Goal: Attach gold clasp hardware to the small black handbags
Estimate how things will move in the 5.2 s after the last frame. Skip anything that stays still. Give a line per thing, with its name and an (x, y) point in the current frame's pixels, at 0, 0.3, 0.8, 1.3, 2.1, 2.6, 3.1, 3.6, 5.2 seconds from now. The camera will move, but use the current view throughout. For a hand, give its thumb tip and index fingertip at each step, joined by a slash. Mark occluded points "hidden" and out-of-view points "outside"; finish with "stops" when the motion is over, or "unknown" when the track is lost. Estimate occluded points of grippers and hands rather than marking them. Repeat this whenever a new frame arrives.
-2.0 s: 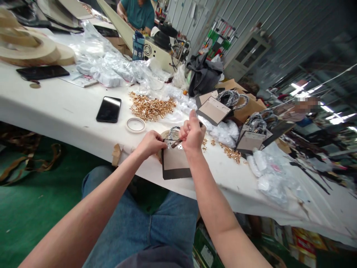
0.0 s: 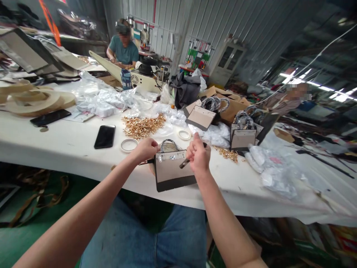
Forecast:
black metal hand tool: (191, 157) (194, 162) (197, 160) (197, 160) (193, 160) (188, 152) (183, 152) stops
left hand: (160, 150)/(157, 153) (169, 153)/(160, 154) (181, 151)/(170, 155) (183, 160)/(178, 159) (173, 162)/(172, 159) (172, 163)/(171, 160) unknown
right hand: (197, 132)/(198, 151) (198, 137)/(198, 156) (203, 136)/(201, 153) (201, 135)/(200, 152) (190, 141)/(191, 157) (194, 136)/(193, 154) (187, 137)/(188, 153) (188, 137)/(190, 154) (190, 132)/(191, 149)

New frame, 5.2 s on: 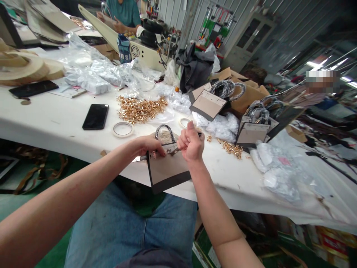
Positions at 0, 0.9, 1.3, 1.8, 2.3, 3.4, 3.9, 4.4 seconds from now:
black metal hand tool: (182, 147) (170, 141) (175, 147) (180, 138) (170, 141) (168, 141) (170, 152) (176, 148)
right hand: (192, 119)/(191, 141) (169, 107)/(178, 125) (189, 122)/(190, 144) (188, 105)/(191, 128) (173, 112)/(181, 133) (163, 105)/(173, 125) (183, 128)/(185, 150) (187, 114)/(189, 138)

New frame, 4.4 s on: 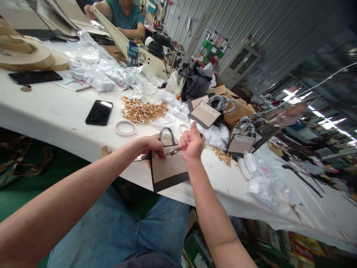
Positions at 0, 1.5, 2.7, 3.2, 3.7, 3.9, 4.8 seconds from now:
black handbag panel with beige backing and handle: (170, 168) (169, 168) (174, 168) (179, 167) (130, 66) (101, 7) hidden
black metal hand tool: (183, 147) (187, 145) (213, 167) stops
black handbag panel with beige backing and handle: (204, 115) (204, 115) (204, 115) (204, 115) (204, 115) (204, 115) (210, 109)
left hand: (165, 158)/(166, 150) (165, 158)/(167, 151) (171, 155)/(171, 151) (166, 137)/(161, 147) (146, 137)/(139, 148) (147, 138)/(136, 148) unknown
right hand: (194, 119)/(191, 140) (199, 123)/(193, 142) (187, 150)/(186, 160) (193, 157)/(189, 159) unknown

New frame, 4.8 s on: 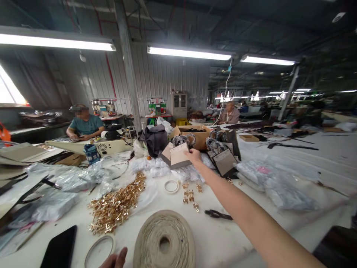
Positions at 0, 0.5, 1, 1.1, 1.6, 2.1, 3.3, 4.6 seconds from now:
black handbag panel with beige backing and handle: (180, 156) (191, 244) outside outside outside outside stops
small gold clasp: hidden hidden hidden hidden (195, 204) (191, 243) outside outside
right hand: (184, 150)/(188, 155) (191, 258)/outside outside (182, 263)/(178, 246) (196, 204)/(198, 209) (195, 248)/(193, 240) outside outside

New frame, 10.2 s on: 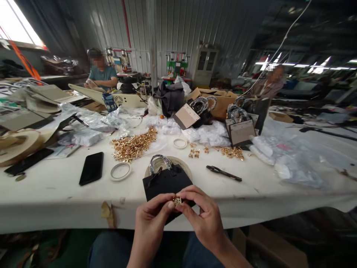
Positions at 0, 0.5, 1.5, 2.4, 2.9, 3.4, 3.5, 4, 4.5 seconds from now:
black handbag panel with beige backing and handle: (167, 186) (165, 198) (169, 205) (166, 201) (166, 199) (167, 199) (166, 199) (167, 199) (169, 201)
small gold clasp: (177, 200) (169, 186) (171, 182) (172, 178) (169, 177) (167, 176) (168, 176) (168, 178) (168, 180)
left hand: (175, 203)/(175, 197) (151, 176)/(148, 168) (161, 183)/(152, 187) (161, 176)/(158, 176) (160, 176)/(155, 177) (160, 176)/(155, 176) (160, 176)/(156, 175) stops
right hand: (179, 202)/(177, 199) (170, 186)/(169, 184) (173, 184)/(172, 180) (174, 180)/(172, 172) (173, 178)/(169, 178) (172, 178)/(169, 179) (172, 179)/(168, 180) (171, 180)/(168, 184) (170, 182)/(170, 187)

